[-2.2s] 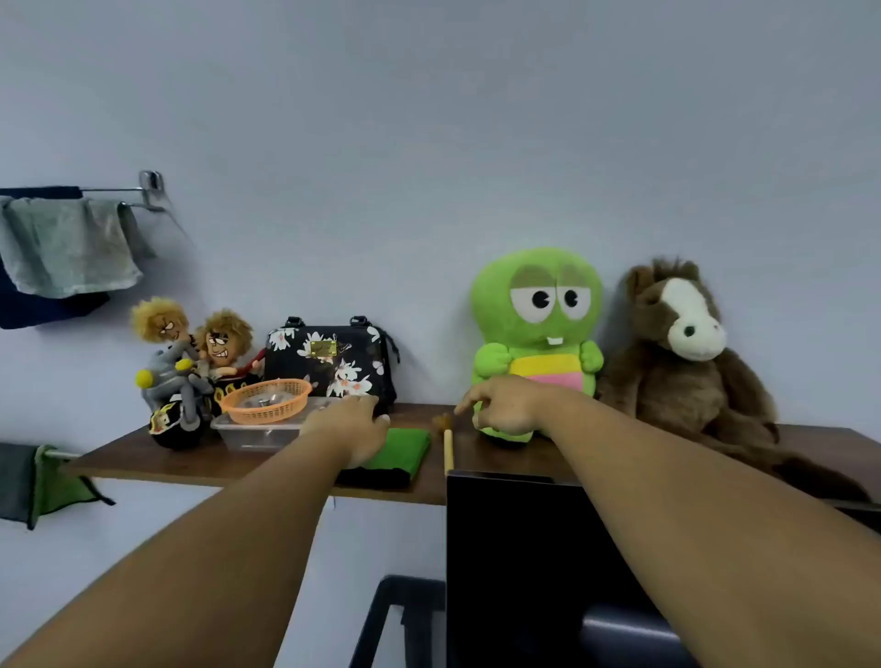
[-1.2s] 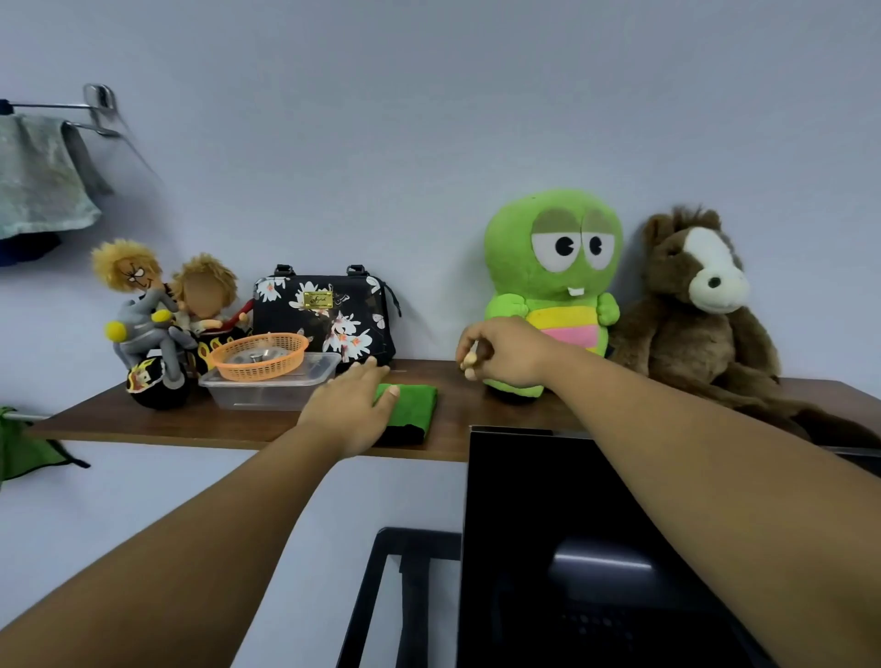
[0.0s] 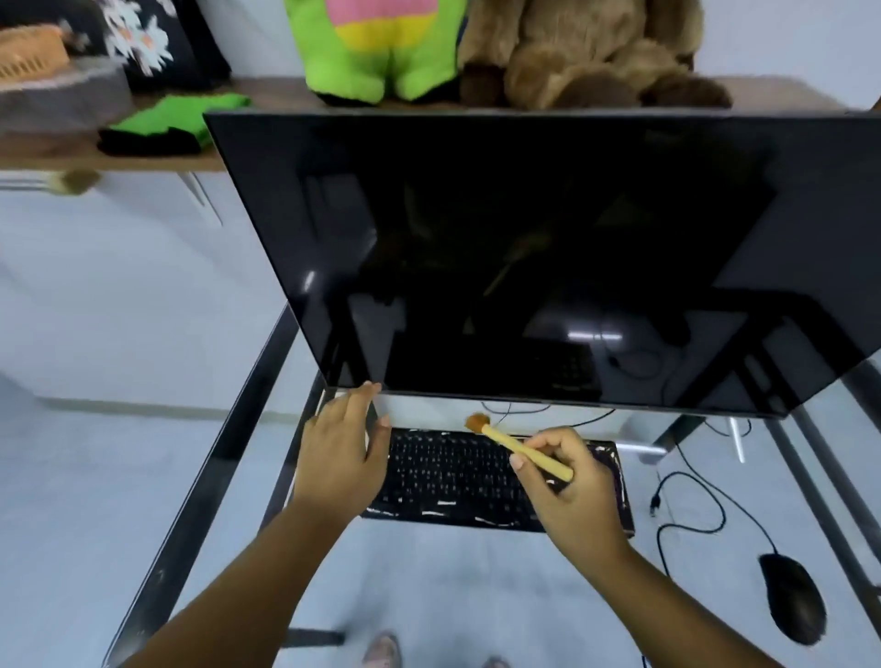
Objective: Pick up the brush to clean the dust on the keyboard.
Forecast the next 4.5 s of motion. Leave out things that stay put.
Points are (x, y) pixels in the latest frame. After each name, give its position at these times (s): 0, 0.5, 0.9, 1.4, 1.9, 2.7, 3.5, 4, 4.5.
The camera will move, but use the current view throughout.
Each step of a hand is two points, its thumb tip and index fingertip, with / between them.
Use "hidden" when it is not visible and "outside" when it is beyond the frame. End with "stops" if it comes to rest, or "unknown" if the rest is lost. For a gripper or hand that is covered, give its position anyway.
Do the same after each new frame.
small wooden-handled brush: (519, 448) (420, 445) (410, 447) (418, 458) (453, 461) (524, 468) (585, 470) (618, 482) (597, 486)
left hand: (383, 416)/(379, 387) (368, 473)/(348, 437) (380, 479)/(351, 440) (379, 481)/(352, 444) (386, 480)/(367, 436) (460, 497)/(445, 450) (499, 499)/(481, 452) stops
right hand: (516, 458)/(528, 457) (418, 447)/(417, 446) (411, 451)/(410, 446) (420, 467)/(420, 458) (452, 469)/(450, 463) (518, 476)/(517, 467) (582, 477)/(581, 469) (613, 491)/(614, 485) (600, 497)/(597, 492)

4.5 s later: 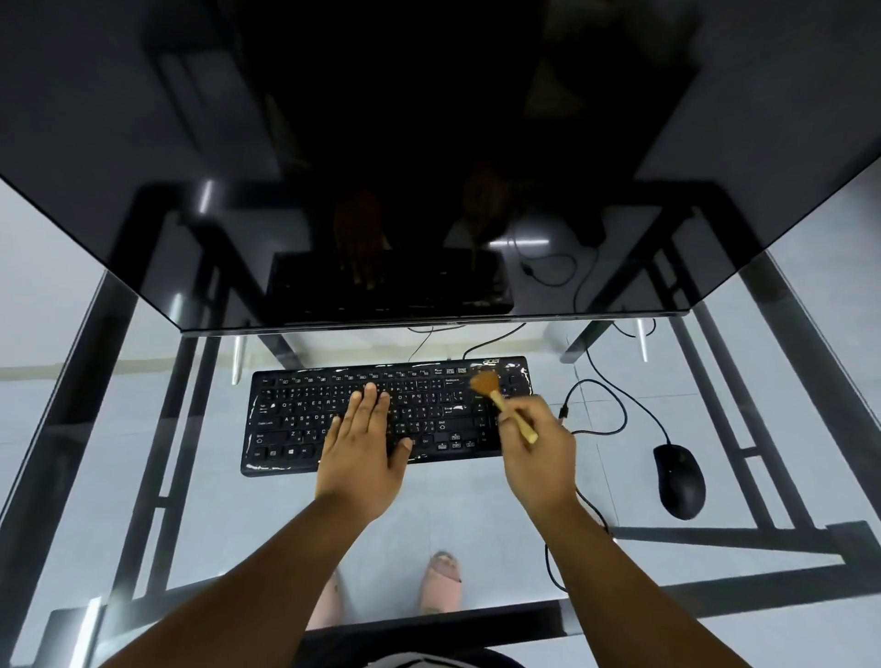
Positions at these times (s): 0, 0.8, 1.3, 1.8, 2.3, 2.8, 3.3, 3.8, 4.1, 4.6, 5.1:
small wooden-handled brush: (504, 406) (277, 416) (296, 416) (327, 425) (385, 421) (434, 419) (485, 412) (504, 427) (505, 441) (489, 425) (295, 429)
left hand: (404, 432)/(379, 387) (265, 458)/(224, 406) (271, 484)/(221, 411) (282, 474)/(236, 405) (313, 474)/(290, 411) (354, 468)/(336, 407) (392, 460)/(369, 399) (412, 458)/(380, 400) (411, 456)/(381, 401) (370, 462)/(339, 404) (267, 483)/(215, 421)
right hand: (506, 417)/(503, 413) (279, 427)/(282, 415) (294, 431)/(294, 418) (324, 439)/(321, 433) (384, 432)/(383, 431) (436, 427)/(438, 427) (492, 419)/(492, 419) (511, 435)/(511, 434) (510, 451)/(510, 450) (486, 442)/(489, 431) (297, 428)/(304, 435)

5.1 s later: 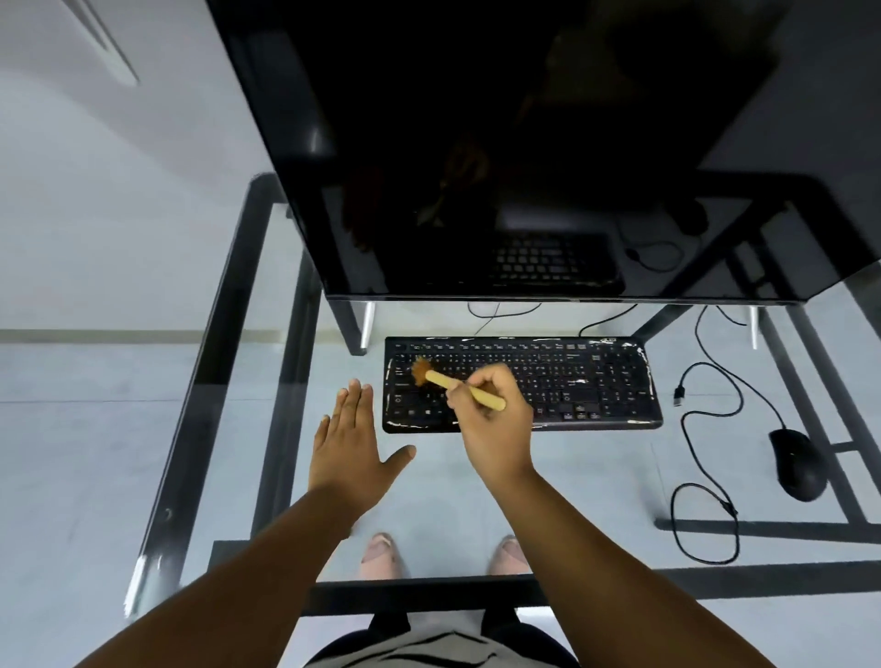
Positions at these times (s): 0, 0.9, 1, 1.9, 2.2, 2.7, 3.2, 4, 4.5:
small wooden-handled brush: (458, 387) (458, 411) (435, 425) (546, 421) (580, 421) (586, 428) (676, 413) (679, 398) (482, 467)
left hand: (412, 439)/(361, 379) (400, 462)/(358, 390) (399, 462)/(357, 390) (454, 446)/(433, 382) (475, 442)/(455, 380) (500, 441)/(475, 380) (537, 441)/(514, 382) (509, 424)/(493, 375) (379, 422)/(363, 380)
right hand: (459, 387)/(469, 393) (462, 410)/(460, 411) (444, 423)/(443, 426) (540, 422)/(539, 418) (571, 423)/(570, 420) (578, 429)/(578, 428) (660, 416)/(661, 413) (666, 431)/(646, 411) (508, 474)/(490, 458)

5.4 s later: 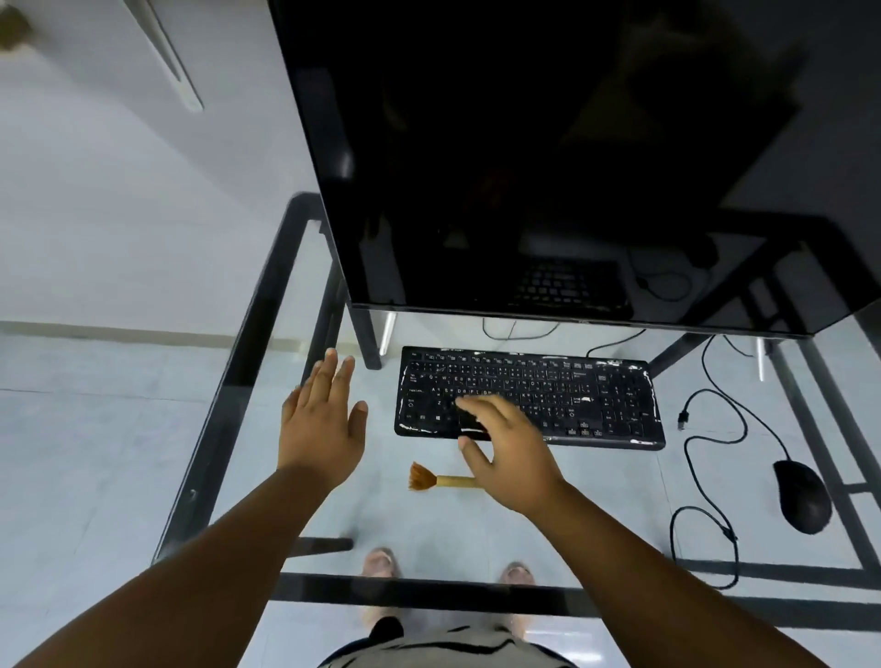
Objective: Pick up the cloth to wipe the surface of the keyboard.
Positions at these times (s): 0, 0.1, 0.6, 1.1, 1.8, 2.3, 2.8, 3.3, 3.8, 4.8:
green cloth with black edge: hidden outside outside outside outside outside outside (508, 325) (500, 367) (472, 348)
left hand: (360, 399)/(346, 355) (344, 367)/(332, 323) (136, 76)/outside outside outside outside (262, 64)/outside (417, 325)/(404, 294) (414, 376)/(406, 344) (402, 372)/(401, 341)
right hand: (462, 436)/(458, 400) (446, 399)/(444, 359) (278, 92)/(273, 10) outside outside outside outside (527, 355)/(519, 309) (502, 380)/(507, 360) (484, 363)/(472, 337)

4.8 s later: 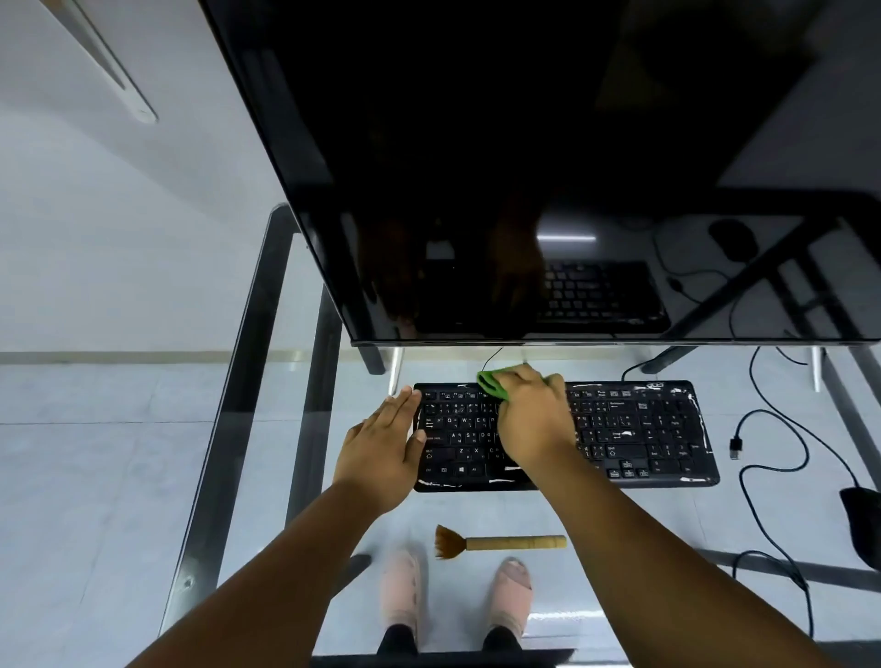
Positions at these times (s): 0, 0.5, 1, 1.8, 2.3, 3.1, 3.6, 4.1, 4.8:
green cloth with black edge: (493, 383) (464, 380) (443, 392) (439, 420) (434, 424) (449, 463) (472, 461) (495, 462) (475, 434)
left hand: (420, 426)/(414, 386) (403, 429)/(409, 386) (391, 432)/(395, 390) (376, 430)/(384, 384) (371, 432)/(408, 380) (360, 434)/(414, 382) (367, 435)/(412, 383) (413, 456)/(409, 399) (417, 461)/(412, 406)
right hand: (511, 404)/(493, 373) (482, 404)/(452, 370) (471, 418)/(435, 395) (472, 445)/(426, 431) (466, 456)/(419, 433) (480, 487)/(444, 499) (508, 494)/(472, 503) (525, 488)/(489, 496) (497, 466)/(471, 432)

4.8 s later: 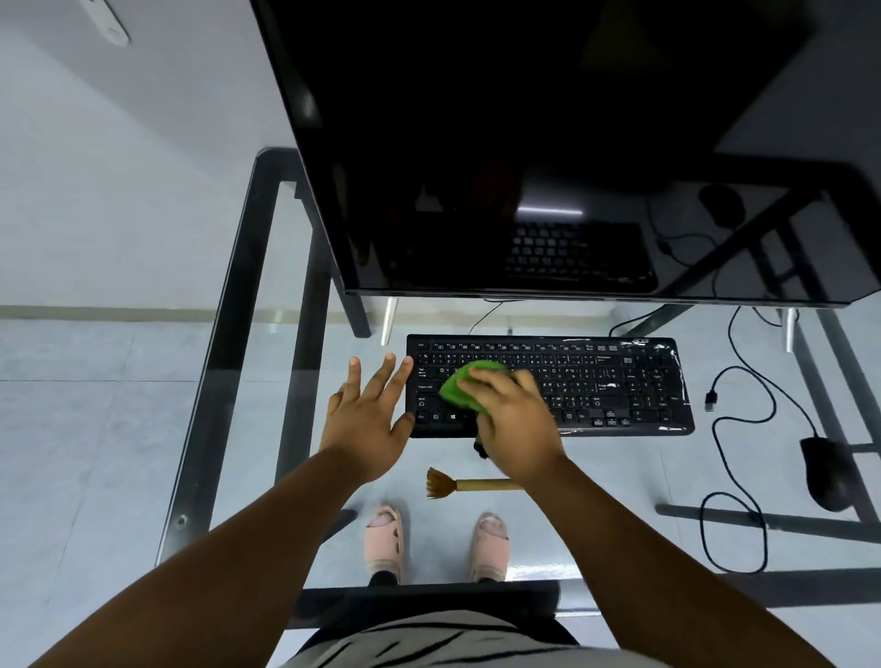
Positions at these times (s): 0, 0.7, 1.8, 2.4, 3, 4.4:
green cloth with black edge: (468, 383) (432, 341) (574, 346) (563, 337) (537, 340) (496, 407)
left hand: (410, 407)/(406, 355) (409, 410)/(398, 362) (494, 410)/(454, 330) (494, 431)/(463, 325) (495, 431)/(464, 324) (457, 441)/(423, 336)
right hand: (488, 413)/(464, 381) (460, 360)/(428, 327) (593, 376)/(574, 343) (585, 358)/(566, 327) (562, 357)/(532, 331) (528, 426)/(485, 416)

